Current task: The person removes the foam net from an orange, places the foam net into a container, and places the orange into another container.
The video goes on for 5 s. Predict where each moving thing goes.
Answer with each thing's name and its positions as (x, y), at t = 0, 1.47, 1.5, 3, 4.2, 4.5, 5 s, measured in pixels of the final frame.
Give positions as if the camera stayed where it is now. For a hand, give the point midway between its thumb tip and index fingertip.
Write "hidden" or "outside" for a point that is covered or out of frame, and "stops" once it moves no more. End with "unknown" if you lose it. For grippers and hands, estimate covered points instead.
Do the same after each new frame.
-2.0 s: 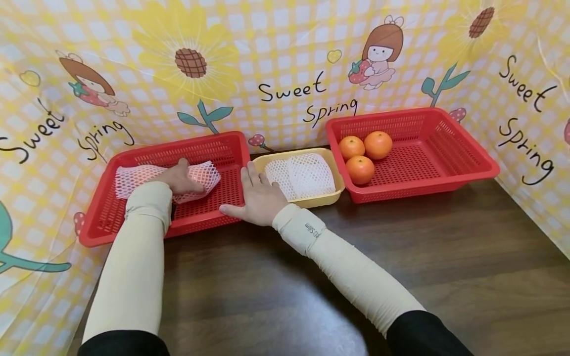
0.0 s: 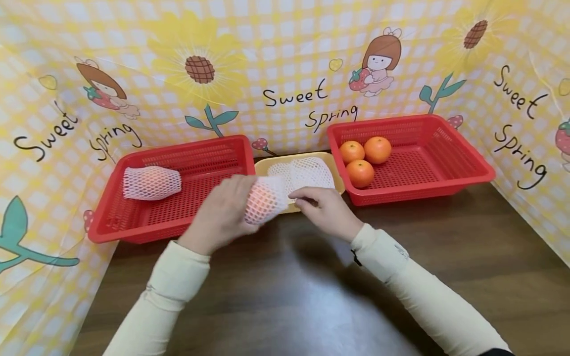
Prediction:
orange: (258, 202) (320, 250) (321, 250) (350, 231) (386, 161) (383, 167) (383, 167)
white foam net: (265, 199) (320, 249) (320, 248) (284, 178) (279, 175) stops
left hand: (249, 202) (300, 247) (300, 249) (291, 184) (352, 167) (352, 168) unknown
right hand: (282, 200) (311, 251) (312, 252) (337, 229) (375, 159) (372, 164) (372, 163)

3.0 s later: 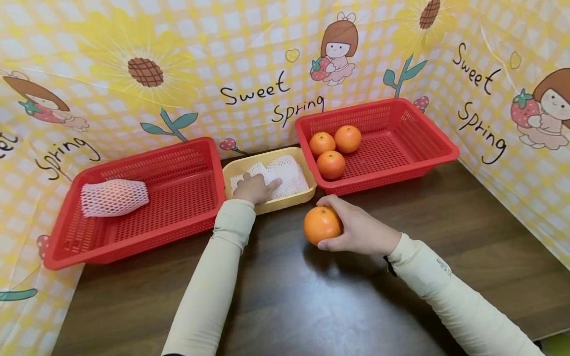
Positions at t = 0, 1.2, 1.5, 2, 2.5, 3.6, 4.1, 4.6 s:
orange: (322, 225) (356, 150) (354, 156) stops
white foam net: (114, 198) (114, 198) (114, 198) (114, 198) (114, 198) (114, 198) (125, 200) (127, 197)
left hand: (263, 183) (321, 160) (321, 160) unknown
right hand: (308, 225) (346, 149) (343, 154) (343, 153) (341, 152) (236, 180) (195, 189) unknown

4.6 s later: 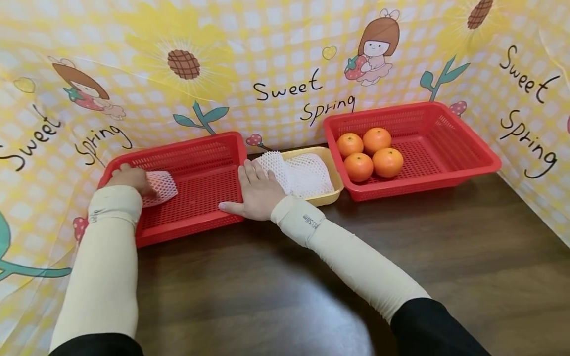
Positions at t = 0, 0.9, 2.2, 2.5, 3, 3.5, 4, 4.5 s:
orange: (149, 185) (154, 180) (264, 198) (304, 221) (329, 245) (347, 229) (346, 238) (350, 238)
white foam net: (156, 187) (158, 182) (270, 198) (305, 223) (320, 245) (306, 194) (298, 152) (314, 167)

